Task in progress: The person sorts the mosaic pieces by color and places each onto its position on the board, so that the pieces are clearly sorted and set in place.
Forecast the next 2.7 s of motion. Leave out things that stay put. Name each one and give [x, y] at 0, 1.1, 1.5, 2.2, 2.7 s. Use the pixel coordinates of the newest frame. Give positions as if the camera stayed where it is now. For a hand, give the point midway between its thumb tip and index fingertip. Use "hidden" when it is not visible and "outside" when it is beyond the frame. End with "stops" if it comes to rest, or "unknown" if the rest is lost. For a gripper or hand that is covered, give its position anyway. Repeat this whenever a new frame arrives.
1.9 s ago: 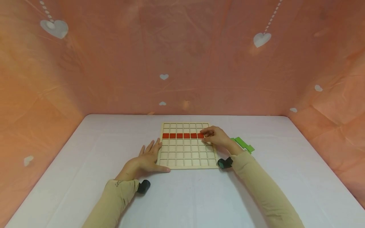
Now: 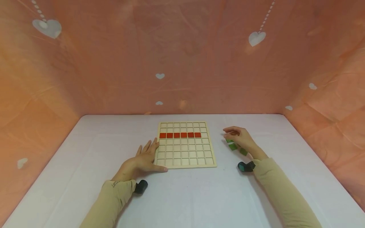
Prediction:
green square mosaic tile: hidden [231, 139] [228, 140] [223, 139] [217, 138]
right hand: [222, 134] [225, 139] [224, 140] [221, 140] [216, 139]

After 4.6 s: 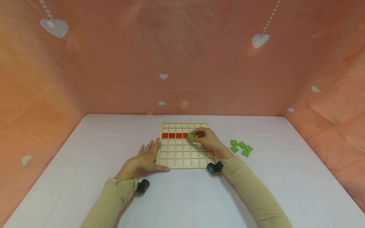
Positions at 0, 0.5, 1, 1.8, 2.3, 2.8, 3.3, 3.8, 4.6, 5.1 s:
green square mosaic tile: [191, 136] [184, 137] [177, 137] [167, 139] [165, 140] stops
right hand: [188, 137] [182, 138] [174, 139] [164, 140] [163, 141] [162, 142] [164, 142] [170, 141] [187, 140] [195, 140]

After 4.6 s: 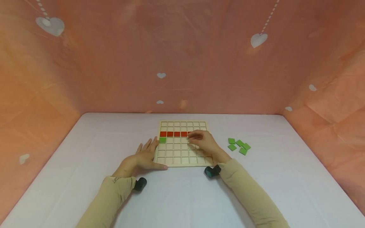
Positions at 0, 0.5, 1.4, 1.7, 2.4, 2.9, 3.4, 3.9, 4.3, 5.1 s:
green square mosaic tile: [232, 141] [232, 141] hidden hidden hidden [231, 140] [232, 141] [231, 141] [228, 140] [218, 138]
right hand: [186, 138] [193, 138] [210, 137] [216, 136] [225, 137] [230, 139] [231, 141] [228, 141] [226, 140] [215, 137]

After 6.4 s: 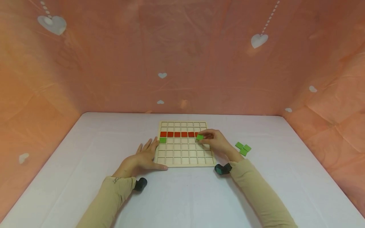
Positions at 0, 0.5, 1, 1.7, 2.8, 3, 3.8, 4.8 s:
green square mosaic tile: [200, 137] [193, 138] [186, 137] [177, 137] [171, 139] stops
right hand: [196, 138] [189, 138] [183, 137] [173, 138] [168, 141] [168, 141] [174, 138] [192, 139]

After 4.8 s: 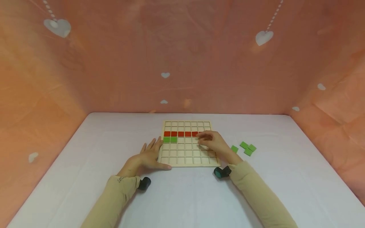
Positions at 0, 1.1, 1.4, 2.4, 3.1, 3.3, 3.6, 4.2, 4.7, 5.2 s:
green square mosaic tile: [234, 149] [234, 149] [234, 149] [234, 149] [235, 150] [233, 149] [233, 149] [233, 149] [231, 145] [223, 142]
right hand: [195, 139] [208, 140] [212, 140] [224, 144] [231, 149] [230, 148] [230, 149] [230, 150] [228, 146] [220, 141]

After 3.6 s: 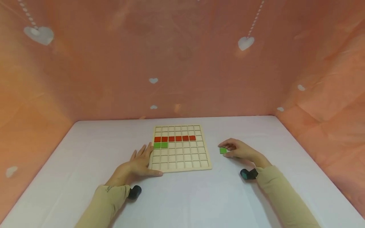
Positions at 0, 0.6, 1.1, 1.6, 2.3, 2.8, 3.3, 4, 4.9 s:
green square mosaic tile: [223, 151] [223, 151] [221, 147] [214, 144] [202, 140] [192, 138] [185, 137] [177, 140] [172, 144]
right hand: [220, 151] [221, 152] [218, 148] [211, 144] [199, 141] [189, 138] [181, 138] [173, 141] [169, 145]

